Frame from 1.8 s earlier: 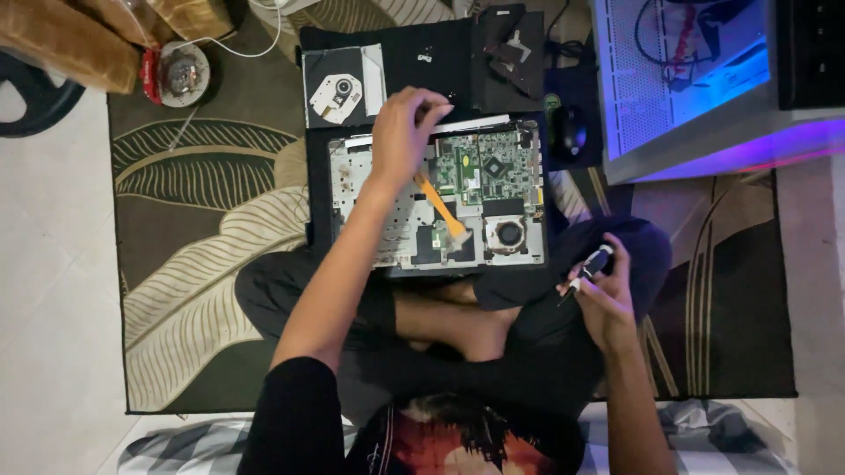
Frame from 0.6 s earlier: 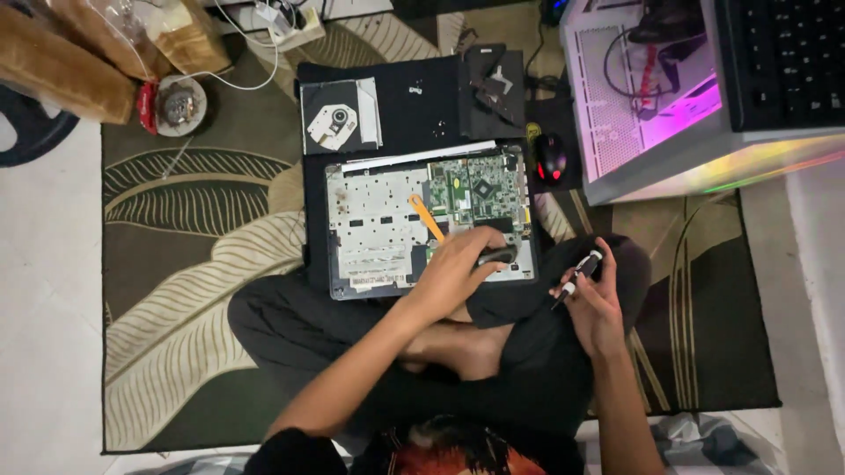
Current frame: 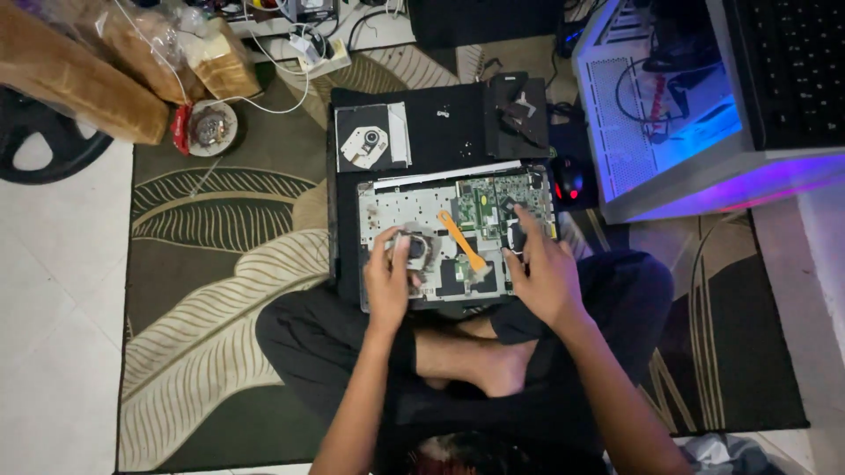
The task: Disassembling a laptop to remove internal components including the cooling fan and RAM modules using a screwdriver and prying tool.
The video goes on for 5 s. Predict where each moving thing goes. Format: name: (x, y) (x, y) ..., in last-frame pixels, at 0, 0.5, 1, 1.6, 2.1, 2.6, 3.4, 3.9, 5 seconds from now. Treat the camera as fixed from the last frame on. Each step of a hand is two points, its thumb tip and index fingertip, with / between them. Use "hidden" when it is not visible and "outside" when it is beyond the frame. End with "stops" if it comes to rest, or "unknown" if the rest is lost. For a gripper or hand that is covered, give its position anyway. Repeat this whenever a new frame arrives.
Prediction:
orange cleaning brush: (462, 243) (460, 237) (457, 234) (521, 281) (511, 317) (511, 315) (522, 296) (533, 276) (515, 289)
laptop cooling fan: (415, 248) (417, 246) (415, 245) (399, 247) (475, 281) (472, 282) (477, 290) (479, 284) (469, 270)
left hand: (404, 242)/(405, 232) (428, 245)/(404, 223) (421, 241)/(404, 224) (401, 232)/(393, 248) (432, 258)/(497, 244) (431, 260)/(493, 244) (443, 272)/(494, 247) (434, 264)/(488, 234) (409, 247)/(481, 244)
right hand: (507, 253)/(516, 208) (451, 258)/(472, 246) (454, 247)/(461, 231) (516, 277)/(513, 276) (499, 314)/(497, 318) (500, 312)/(492, 328) (508, 292)/(504, 303) (530, 270)/(522, 277) (504, 288)/(502, 295)

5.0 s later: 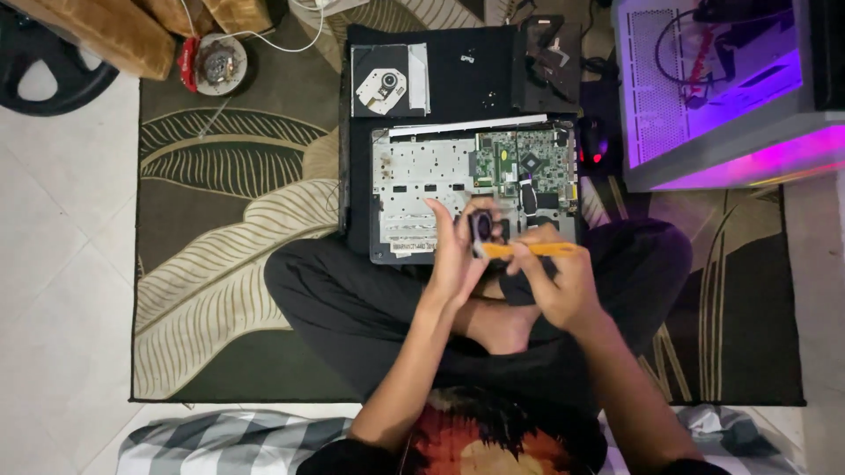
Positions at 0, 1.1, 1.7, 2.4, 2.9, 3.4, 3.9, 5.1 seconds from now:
orange cleaning brush: (528, 249) (545, 228) (536, 238) (536, 233) (530, 234) (535, 233) (521, 245) (508, 269)
left hand: (420, 201)/(495, 203) (485, 227)/(478, 204) (497, 231)/(492, 207) (498, 227)/(491, 203) (486, 219)/(486, 213) (489, 224)/(488, 219) (488, 222)/(486, 217) (485, 233)/(483, 228)
right hand: (516, 249)/(513, 257) (538, 225)/(522, 215) (513, 229)/(515, 218) (512, 232)/(519, 222) (518, 236)/(524, 228) (524, 235)/(527, 231) (517, 247)/(523, 253) (506, 272)/(508, 277)

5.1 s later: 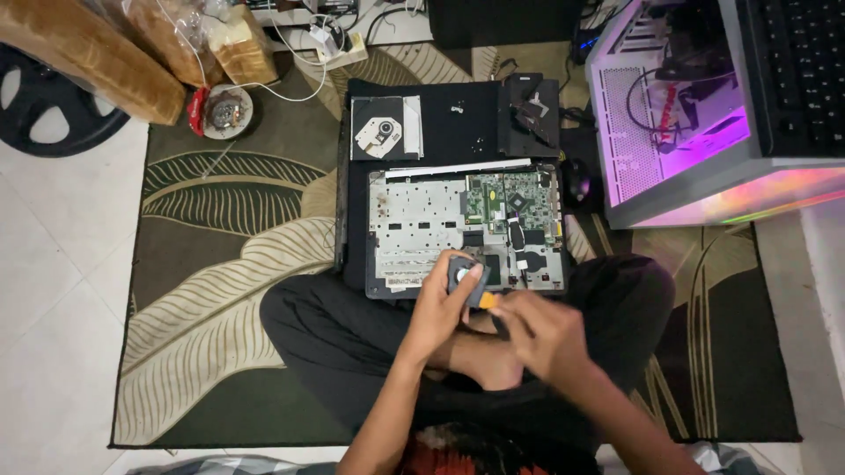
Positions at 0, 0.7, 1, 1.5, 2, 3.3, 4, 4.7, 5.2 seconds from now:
orange cleaning brush: (499, 305) (554, 290) (552, 268) (517, 295) (535, 273) (519, 272) (521, 258) (628, 282) (616, 297)
laptop cooling fan: (465, 277) (459, 272) (471, 260) (480, 255) (469, 260) (485, 243) (466, 239) (464, 209) (532, 108)
left hand: (476, 270)/(474, 266) (453, 255)/(445, 269) (438, 239)/(461, 246) (455, 240)/(491, 226) (434, 238)/(477, 225) (460, 234)/(469, 214) (445, 231)/(451, 209) (464, 208)/(452, 188) (530, 102)/(513, 104)
right hand: (497, 307)/(499, 312) (568, 281)/(552, 244) (522, 270)/(514, 269) (478, 278)/(476, 279) (505, 267)/(504, 270) (488, 261)/(481, 264) (497, 245)/(493, 253) (616, 270)/(608, 267) (605, 286)/(599, 287)

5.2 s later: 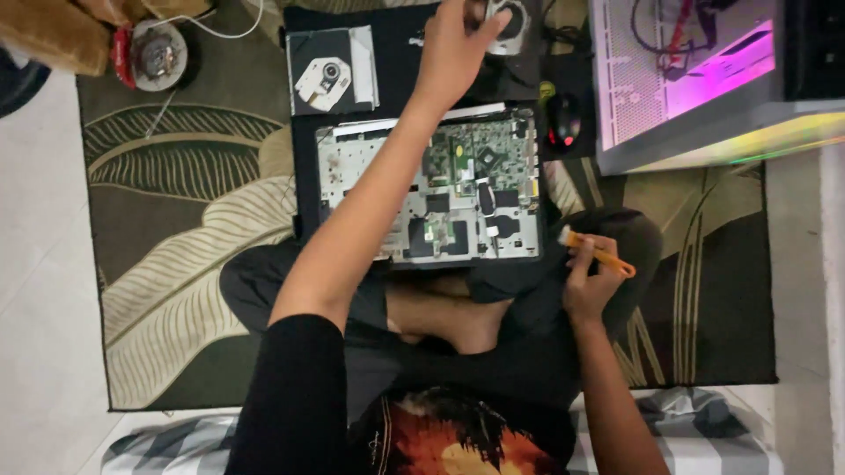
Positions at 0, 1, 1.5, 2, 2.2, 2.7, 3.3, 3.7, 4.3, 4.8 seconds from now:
black and silver screwdriver: (487, 202) (487, 202) (487, 202) (487, 202) (499, 204) (413, 173) (368, 131) (370, 123) (400, 10) (399, 11)
orange cleaning brush: (598, 253) (582, 249) (590, 248) (598, 243) (592, 244) (586, 244) (586, 247) (586, 242) stops
long white plastic strip: (434, 117) (434, 117) (434, 117) (434, 117) (434, 117) (434, 117) (428, 124) (436, 129) outside (459, 18)
left hand: (502, 18)/(481, 22) (503, 21)/(493, 8) (484, 108)/(483, 100) (457, 229)/(500, 213) (486, 226)/(507, 214) (411, 179)/(421, 164) (379, 142)/(378, 130) (380, 134)/(374, 123) (418, 26)/(418, 6) (409, 32)/(407, 12)
right hand: (588, 242)/(581, 242) (570, 237)/(563, 239) (580, 240)/(580, 226) (597, 236)/(596, 232) (589, 236)/(588, 233) (584, 235)/(583, 236) (579, 236)/(581, 235) (580, 234)/(580, 232) stops

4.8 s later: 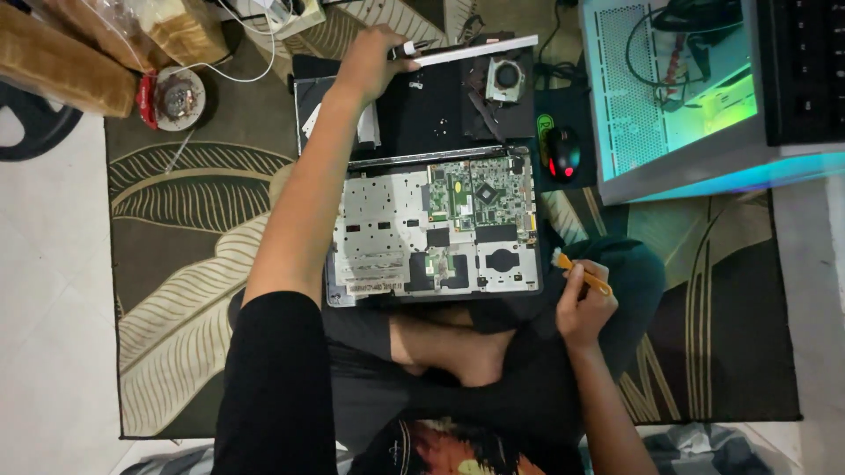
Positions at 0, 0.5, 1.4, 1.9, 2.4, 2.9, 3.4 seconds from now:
black and silver screwdriver: (403, 50) (405, 51) (384, 36) (348, 224) (360, 231) stops
orange cleaning brush: (582, 273) (583, 274) (581, 273) (603, 252) (483, 211) (440, 192) (448, 160)
left hand: (412, 70)/(410, 51) (413, 69)/(414, 50) (405, 43)/(395, 25) (353, 229)/(355, 211) (366, 232)/(368, 220) (363, 229)/(365, 219) (364, 233)/(366, 226)
right hand: (579, 268)/(576, 265) (578, 268)/(575, 265) (578, 266)/(576, 265) (603, 243)/(592, 237) (468, 214)/(472, 220) (425, 190)/(430, 201) (439, 157)/(440, 162)

